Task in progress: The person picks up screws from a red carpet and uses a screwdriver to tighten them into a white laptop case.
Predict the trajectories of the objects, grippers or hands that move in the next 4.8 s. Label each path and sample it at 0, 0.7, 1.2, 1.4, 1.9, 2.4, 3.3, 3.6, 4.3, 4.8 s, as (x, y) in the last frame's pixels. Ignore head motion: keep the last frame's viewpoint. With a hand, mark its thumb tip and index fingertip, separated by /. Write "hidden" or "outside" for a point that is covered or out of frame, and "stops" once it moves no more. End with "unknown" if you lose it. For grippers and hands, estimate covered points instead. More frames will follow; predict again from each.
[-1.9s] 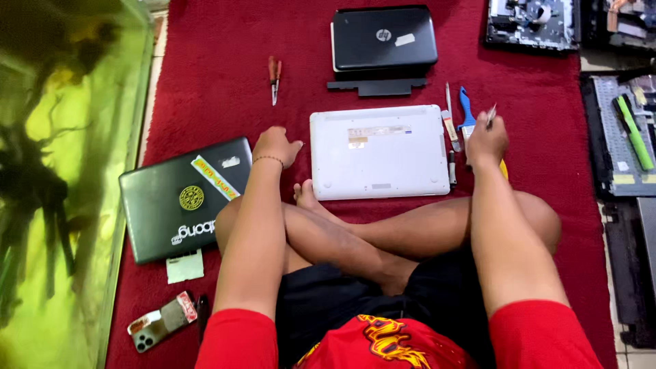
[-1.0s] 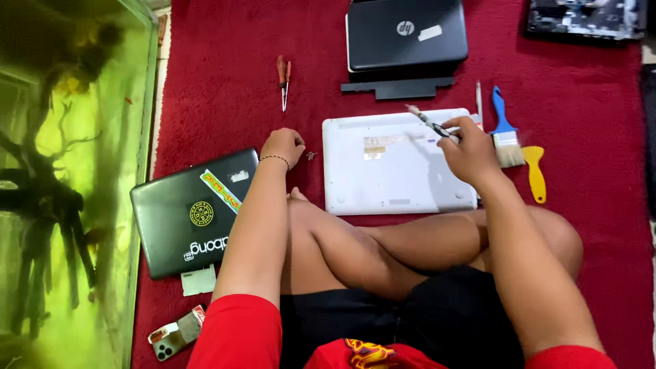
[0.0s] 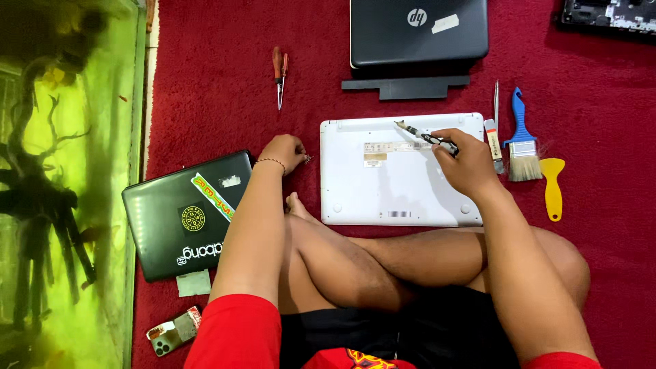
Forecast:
grey and black precision screwdriver: (428, 137) (438, 128) (440, 117) (441, 119) (440, 120) (441, 120) (441, 127) (442, 127) (453, 124) (428, 121)
tiny laptop screw: hidden hidden (375, 113) (378, 114) (379, 116) (379, 118) (383, 127) (383, 127) (391, 127) (372, 125)
left hand: (302, 157)/(303, 155) (322, 144)/(323, 140) (369, 123)/(370, 112) (374, 120)/(373, 107) (376, 120)/(374, 107) (375, 123)/(375, 109) (377, 134)/(380, 121) (376, 134)/(379, 122) (360, 152)/(356, 103) (372, 173)/(361, 115)
right hand: (437, 148)/(434, 135) (459, 137)/(464, 134) (460, 112)/(481, 108) (456, 111)/(476, 112) (452, 111)/(474, 112) (453, 112)/(476, 113) (451, 118)/(475, 119) (453, 116)/(476, 120) (467, 117)/(487, 115) (440, 115)/(458, 112)

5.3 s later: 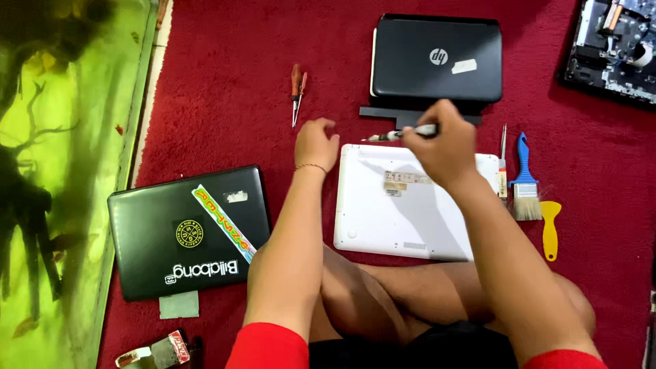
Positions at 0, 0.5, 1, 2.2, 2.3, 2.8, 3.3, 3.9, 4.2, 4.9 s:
grey and black precision screwdriver: (404, 133) (371, 133) (352, 140) hidden hidden hidden hidden hidden hidden hidden
left hand: (337, 136)/(333, 125) (338, 151)/(344, 149) (336, 146)/(340, 137) (360, 150)/(344, 98) (344, 135)/(337, 98) (356, 150)/(343, 97) (350, 144)/(341, 93) (308, 174)/(310, 173) (313, 176)/(311, 174) (337, 155)/(336, 157)
right hand: (407, 131)/(424, 123) (367, 134)/(374, 126) (355, 139)/(362, 127) (353, 127)/(356, 122) (343, 132)/(349, 116) (351, 130)/(354, 122) (350, 129)/(352, 117) (350, 133)/(357, 130) (344, 135)/(353, 125) (356, 125)/(358, 129)

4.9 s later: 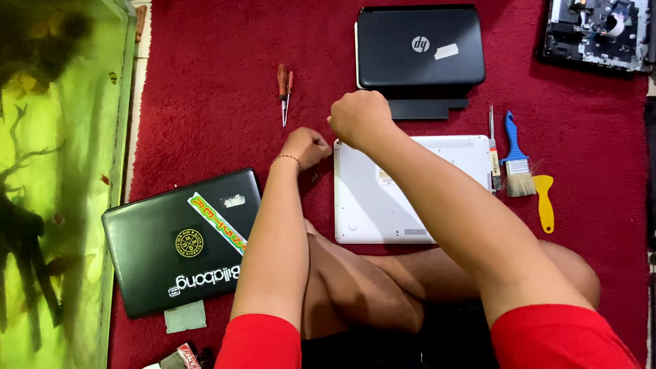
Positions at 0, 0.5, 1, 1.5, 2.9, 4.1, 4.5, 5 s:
grey and black precision screwdriver: hidden hidden hidden (373, 126) (456, 145) (414, 147) hidden hidden
tiny laptop screw: hidden hidden hidden (346, 141) (404, 141) (387, 146) hidden hidden
left hand: (329, 150)/(329, 151) (325, 145)/(329, 147) (330, 146)/(331, 146) (345, 146)/(347, 142) (399, 144)/(401, 142) (370, 175)/(379, 152) (394, 149)/(374, 88) (393, 141)/(382, 89)
right hand: (345, 117)/(348, 121) (339, 121)/(339, 112) (346, 121)/(347, 118) (374, 131)/(382, 121) (464, 141)/(478, 138) (414, 148)/(424, 142) (394, 137)/(409, 133) (386, 133)/(397, 121)

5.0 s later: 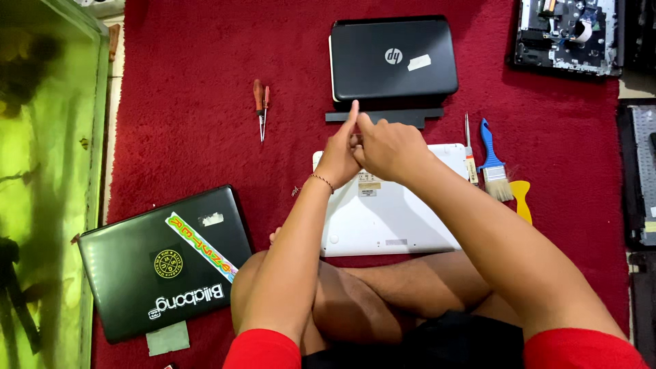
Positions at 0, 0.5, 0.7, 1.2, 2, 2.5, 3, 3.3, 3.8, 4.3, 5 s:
grey and black precision screwdriver: hidden hidden hidden hidden (364, 156) (365, 161) (367, 159) (405, 163) (441, 151) (431, 149) (438, 153)
tiny laptop screw: hidden hidden hidden hidden hidden hidden hidden hidden (372, 147) (380, 147) (390, 154)
left hand: (369, 155)/(355, 104) (369, 156)/(371, 111) (371, 157)/(362, 101) (372, 155)/(368, 108) (325, 156)/(317, 121) (289, 189)/(290, 190) (296, 186)/(297, 187) (295, 184)/(294, 184) (365, 151)/(371, 142) (378, 153)/(380, 127) (390, 167)/(399, 131)
right hand: (360, 148)/(371, 135) (372, 144)/(379, 139) (363, 148)/(374, 131) (376, 140)/(382, 134) (369, 153)/(368, 137) (371, 161)/(371, 146) (371, 159)/(377, 147) (411, 162)/(420, 153) (453, 152)/(459, 146) (442, 149)/(451, 144) (450, 153)/(458, 147)

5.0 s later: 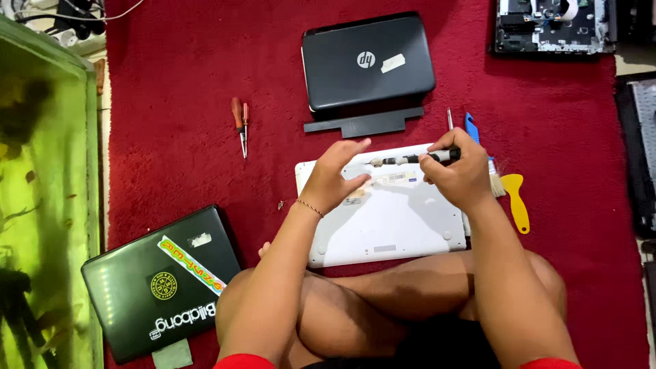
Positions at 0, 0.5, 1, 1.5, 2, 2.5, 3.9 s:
grey and black precision screwdriver: (412, 159) (438, 154) (432, 155) (428, 154) hidden hidden hidden
tiny laptop screw: (364, 164) (404, 162) (401, 162) (400, 162) hidden hidden hidden
left hand: (368, 176)/(370, 140) (386, 200)/(390, 168) (388, 198)/(395, 165) (387, 195)/(396, 164) (401, 181)/(393, 143) (414, 161)/(409, 119) (414, 162)/(398, 116)
right hand: (424, 157)/(432, 151) (447, 154)/(454, 147) (440, 155)/(445, 148) (435, 155)/(442, 149) (408, 155)/(425, 152) (411, 151)/(418, 134) (406, 147)/(421, 138)

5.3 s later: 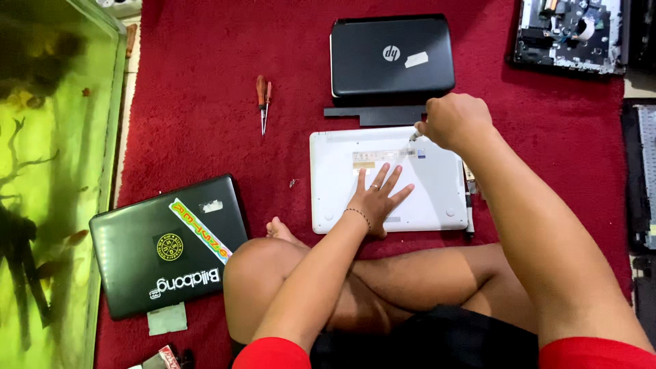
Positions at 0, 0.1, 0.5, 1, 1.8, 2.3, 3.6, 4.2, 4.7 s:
grey and black precision screwdriver: (418, 133) (418, 131) (417, 130) (427, 138) (417, 150) (413, 155) (400, 168) (335, 189) (331, 187)
tiny laptop screw: hidden hidden hidden hidden (345, 141) (364, 146) (345, 166) (311, 195) (308, 195)
left hand: (382, 238)/(411, 186) (378, 235)/(410, 185) (336, 165)/(347, 161) (294, 176)/(294, 173) (339, 143)/(341, 131) (359, 147)/(356, 138) (313, 143)/(305, 119) (303, 214)/(309, 189) (294, 221)/(308, 197)
right hand: (424, 126)/(436, 117) (420, 129)/(433, 111) (422, 123)/(435, 116) (430, 140)/(451, 141) (428, 154)/(432, 150) (421, 154)/(434, 154) (409, 166)/(423, 160) (337, 189)/(345, 184) (332, 188)/(340, 182)

